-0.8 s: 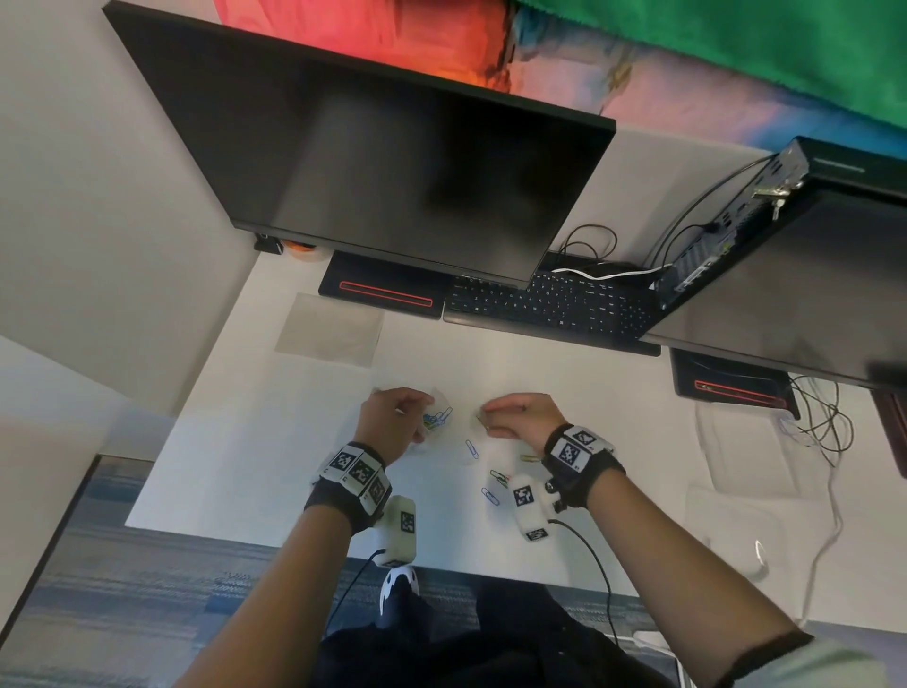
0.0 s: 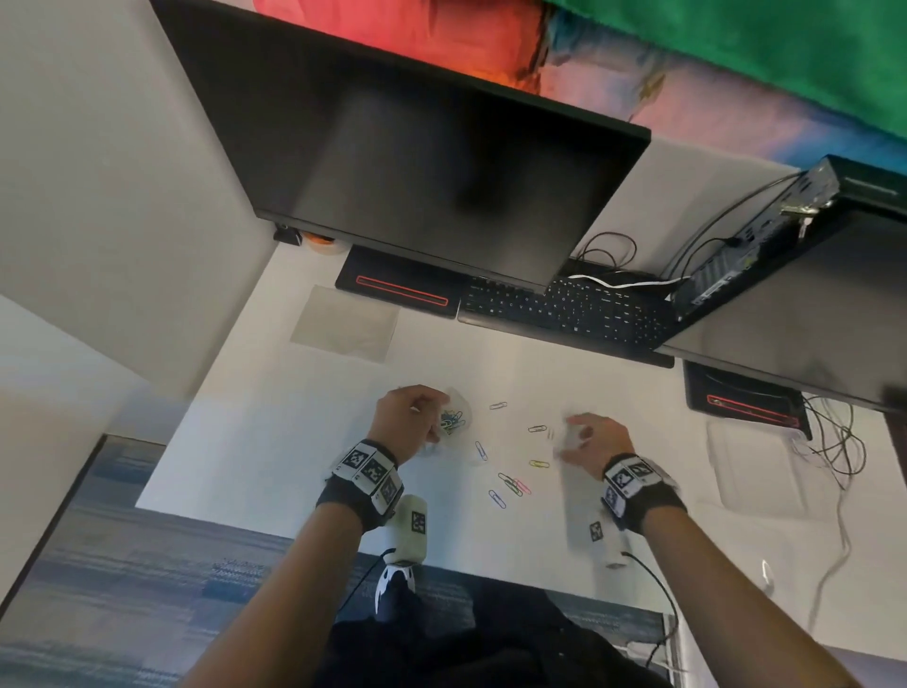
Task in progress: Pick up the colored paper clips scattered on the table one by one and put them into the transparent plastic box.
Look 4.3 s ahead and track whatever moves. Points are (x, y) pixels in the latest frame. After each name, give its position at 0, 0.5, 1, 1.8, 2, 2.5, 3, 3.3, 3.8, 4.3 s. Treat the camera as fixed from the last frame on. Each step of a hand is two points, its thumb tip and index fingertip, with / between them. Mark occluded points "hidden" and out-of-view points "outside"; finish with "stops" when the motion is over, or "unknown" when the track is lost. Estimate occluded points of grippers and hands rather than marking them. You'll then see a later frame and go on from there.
yellow paper clip: (540, 464) (540, 464) (540, 464) (540, 464) (540, 464) (540, 464) (537, 450) (536, 444) hidden hidden
dark paper clip: (537, 428) (503, 417) hidden hidden hidden hidden hidden hidden hidden hidden
left hand: (435, 403)/(447, 407) (417, 402)/(433, 402) (411, 401)/(424, 402) (418, 401)/(428, 403) (417, 399)/(430, 402) (438, 402)/(448, 405) (455, 401)/(462, 404) (442, 397)/(453, 399) stops
right hand: (558, 456)/(568, 425) (507, 418)/(508, 403) (503, 477)/(472, 452) (555, 535)/(518, 507) (534, 495)/(516, 484) (495, 413)/(496, 403) (490, 403)/(478, 399) (546, 457)/(545, 442) (497, 516)/(494, 474) (509, 493)/(502, 489)

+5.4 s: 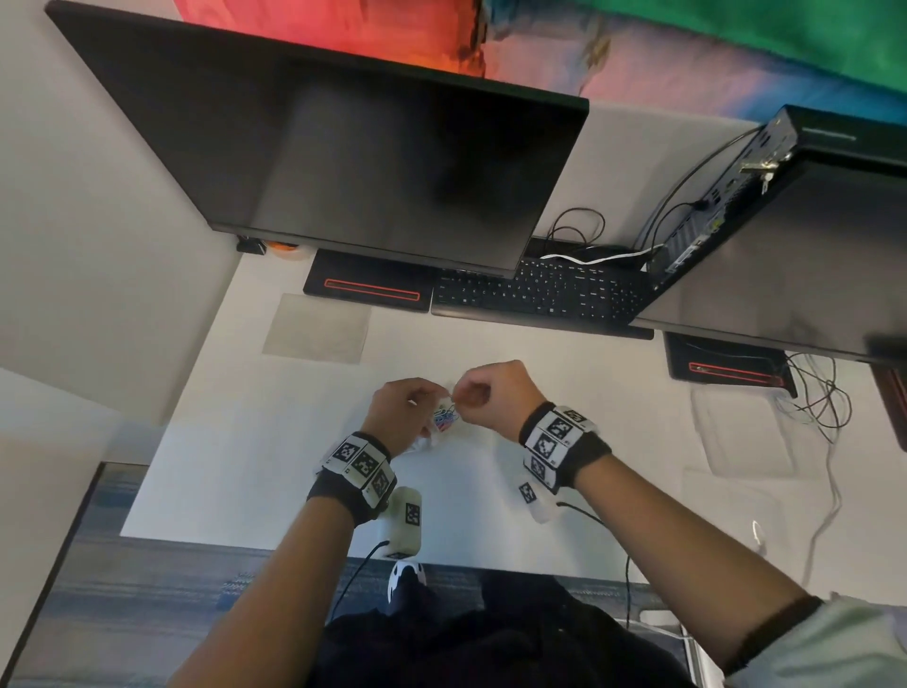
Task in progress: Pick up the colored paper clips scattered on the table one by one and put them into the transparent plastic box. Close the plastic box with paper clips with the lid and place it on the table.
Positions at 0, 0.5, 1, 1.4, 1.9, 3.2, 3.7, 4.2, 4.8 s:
clear zip bag of colored paper clips: (442, 416) (437, 413) (449, 421) (447, 403) (448, 387) stops
transparent plastic box: (743, 433) (743, 433) (743, 433) (743, 433) (741, 422) (600, 419) (593, 408) (579, 392) (596, 395)
transparent lid with curved handle: (737, 521) (737, 521) (737, 521) (737, 521) hidden (726, 523) (698, 402) (580, 392) (593, 396)
flat grayish plastic sheet: (317, 328) (317, 328) (317, 328) (317, 328) (320, 326) (592, 410) (564, 407) hidden hidden
left hand: (435, 395)/(448, 399) (419, 378)/(439, 373) (428, 385)/(437, 394) (414, 369)/(425, 371) (360, 368)/(366, 351) (554, 410)/(573, 381) (522, 388)/(535, 376) (521, 418)/(507, 387) (534, 407)/(514, 388)
right hand: (459, 407)/(457, 405) (444, 404)/(444, 411) (434, 375)/(438, 378) (499, 374)/(497, 370) (713, 432)/(749, 413) (694, 510)/(772, 495) (707, 395)/(708, 372) (603, 380)/(607, 369) (627, 407)/(622, 387)

